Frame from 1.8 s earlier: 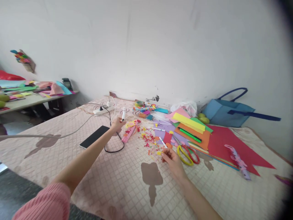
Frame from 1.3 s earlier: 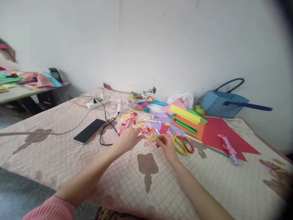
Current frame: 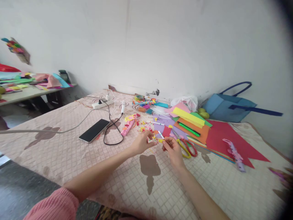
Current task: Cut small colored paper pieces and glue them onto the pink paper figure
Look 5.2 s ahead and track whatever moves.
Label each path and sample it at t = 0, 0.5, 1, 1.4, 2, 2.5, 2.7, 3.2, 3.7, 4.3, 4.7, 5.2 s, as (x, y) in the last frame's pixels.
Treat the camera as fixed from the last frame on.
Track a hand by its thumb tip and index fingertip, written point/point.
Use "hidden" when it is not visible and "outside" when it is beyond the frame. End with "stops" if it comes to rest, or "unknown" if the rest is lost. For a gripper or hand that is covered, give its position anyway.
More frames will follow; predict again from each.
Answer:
small yellow paper piece: (160, 141) (157, 143) (157, 144) (157, 144) (155, 143) (156, 148) (156, 148) (155, 144) stops
left hand: (157, 144)/(154, 138) (160, 145)/(156, 145) (159, 144)/(155, 146) (159, 145)/(154, 146) (159, 146)/(154, 146) (158, 146)/(153, 149) (158, 147)/(154, 149) (159, 148)/(154, 149) (159, 146)/(155, 151) (160, 150)/(155, 152) (158, 148)/(154, 151) (157, 144)/(153, 146)
right hand: (163, 141)/(165, 141) (159, 144)/(160, 143) (158, 145)/(159, 143) (157, 145)/(157, 146) (157, 144)/(158, 148) stops

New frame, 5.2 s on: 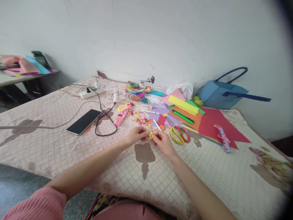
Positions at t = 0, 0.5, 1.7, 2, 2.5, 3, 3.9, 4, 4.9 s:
right hand: (152, 135)/(153, 139) (151, 136)/(152, 140) (152, 136)/(152, 133) (153, 134)/(153, 135) (152, 134)/(154, 132) (151, 135)/(152, 133) (150, 136)/(150, 138) (151, 137)/(151, 140) (151, 137)/(153, 141)

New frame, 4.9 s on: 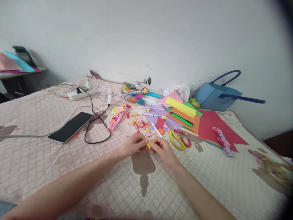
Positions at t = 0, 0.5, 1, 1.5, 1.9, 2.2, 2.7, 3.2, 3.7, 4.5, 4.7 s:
left hand: (151, 141)/(147, 146) (153, 147)/(147, 149) (153, 148)/(148, 150) (151, 141)/(148, 147) (149, 143)/(149, 143) (148, 141)/(149, 144) (149, 141)/(148, 143) (150, 141)/(147, 143) (149, 142)/(148, 144) (149, 141)/(147, 138) (149, 141)/(147, 139)
right hand: (150, 143)/(152, 148) (150, 143)/(151, 148) (151, 142)/(151, 147) (152, 141)/(152, 145) (151, 141)/(151, 144) (151, 142)/(151, 143) (153, 141)/(155, 140) (153, 142)/(154, 140) (152, 142)/(154, 141) (151, 142)/(153, 141) (152, 143)/(153, 139)

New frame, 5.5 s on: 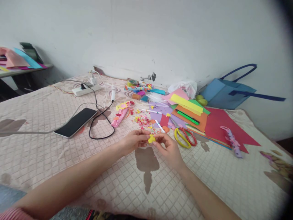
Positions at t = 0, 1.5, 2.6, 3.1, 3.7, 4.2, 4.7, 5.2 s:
small yellow paper piece: (152, 139) (151, 140) (150, 141) (150, 142) (151, 140) (152, 142) (152, 145) (151, 141)
left hand: (151, 137)/(151, 135) (152, 138)/(151, 135) (153, 138)/(152, 137) (153, 139)/(152, 136) (153, 137)/(151, 135) (155, 140)/(152, 137) (155, 144)/(154, 139) (154, 139)/(152, 136)
right hand: (155, 143)/(154, 138) (156, 142)/(154, 143) (156, 142)/(153, 144) (156, 142)/(153, 144) (154, 141)/(155, 139) (155, 143)/(156, 139) (154, 145)/(154, 139) (155, 143)/(156, 136)

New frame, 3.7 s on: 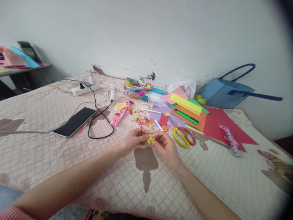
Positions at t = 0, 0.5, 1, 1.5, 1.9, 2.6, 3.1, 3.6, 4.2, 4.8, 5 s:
left hand: (152, 137)/(150, 134) (154, 140)/(151, 137) (154, 143)/(153, 139) (153, 138)/(151, 135) (152, 137)/(151, 134) (151, 136)/(150, 134) (152, 139)/(151, 136) stops

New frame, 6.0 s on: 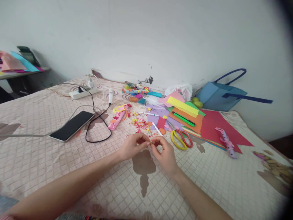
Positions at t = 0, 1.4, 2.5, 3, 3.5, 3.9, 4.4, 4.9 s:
left hand: (151, 144)/(151, 144) (151, 140)/(146, 146) (152, 143)/(147, 146) (152, 143)/(147, 147) (151, 142)/(146, 146) (151, 142)/(146, 146) (147, 137)/(141, 147) (148, 147)/(147, 150)
right hand: (153, 145)/(151, 142) (150, 144)/(151, 148) (149, 144)/(150, 149) (150, 144)/(151, 150) (150, 143)/(150, 148) (149, 145)/(151, 148) (151, 144)/(152, 147) (157, 143)/(157, 144)

